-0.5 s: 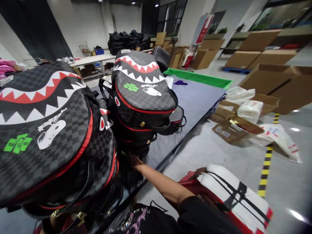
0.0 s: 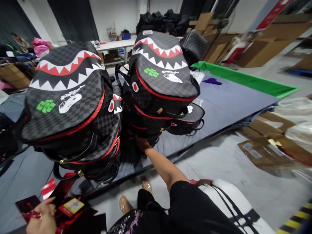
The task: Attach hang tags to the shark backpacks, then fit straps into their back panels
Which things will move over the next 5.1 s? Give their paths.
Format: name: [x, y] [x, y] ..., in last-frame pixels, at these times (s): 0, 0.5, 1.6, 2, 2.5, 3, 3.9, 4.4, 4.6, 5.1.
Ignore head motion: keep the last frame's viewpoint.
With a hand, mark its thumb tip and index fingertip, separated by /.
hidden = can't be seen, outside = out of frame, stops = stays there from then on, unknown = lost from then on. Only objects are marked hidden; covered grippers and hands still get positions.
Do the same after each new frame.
bunch of red hang tags: [63, 211] [142, 182] [132, 160] [137, 159] [140, 157] [144, 156] stops
green thread snips: hidden [158, 143] [170, 133] stops
red hang tag with yellow label: hidden hidden [199, 124] [199, 124] [212, 123] [219, 126] [210, 120] [208, 119] [212, 119] [216, 117]
left hand: [57, 193]/[57, 203] [134, 162]/[136, 164] [132, 140]/[130, 139] [138, 138]/[136, 138] unknown
right hand: [133, 141]/[135, 138] [161, 149]/[159, 146] [181, 132]/[182, 131] [186, 128]/[185, 127] [196, 133]/[195, 137] [195, 135]/[192, 137] [195, 126]/[193, 128] [197, 123]/[194, 125] [195, 123]/[193, 125] [195, 126]/[190, 127]

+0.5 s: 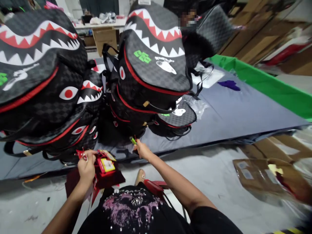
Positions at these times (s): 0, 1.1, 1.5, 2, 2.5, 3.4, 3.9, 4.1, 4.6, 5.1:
bunch of red hang tags: [97, 173] [107, 150] [112, 150] stops
green thread snips: [133, 140] [152, 134] stops
red hang tag with yellow label: hidden [167, 131] [167, 131] [180, 134] [186, 139] [187, 129] [183, 128] [186, 129] [192, 128] [189, 129]
left hand: [87, 153]/[92, 156] [110, 131]/[110, 131] [117, 131]/[116, 131] unknown
right hand: [133, 147]/[133, 144] [163, 135]/[165, 134] [170, 132]/[170, 130] [175, 139]/[173, 143] [172, 141]/[169, 143] [179, 132]/[177, 134] [181, 129]/[179, 131] [179, 129]/[177, 131] [178, 132]/[173, 132] [178, 134]/[177, 136]

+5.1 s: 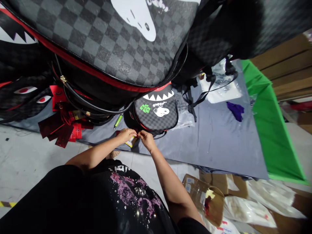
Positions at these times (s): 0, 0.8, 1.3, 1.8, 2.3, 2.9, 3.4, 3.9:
right hand: [139, 135]/[138, 137] [138, 136]/[138, 138] [138, 134]/[140, 135] [138, 135]/[140, 135] [138, 134]/[140, 135] [137, 134]/[139, 135] [137, 133]/[139, 134] [134, 132]/[139, 133]

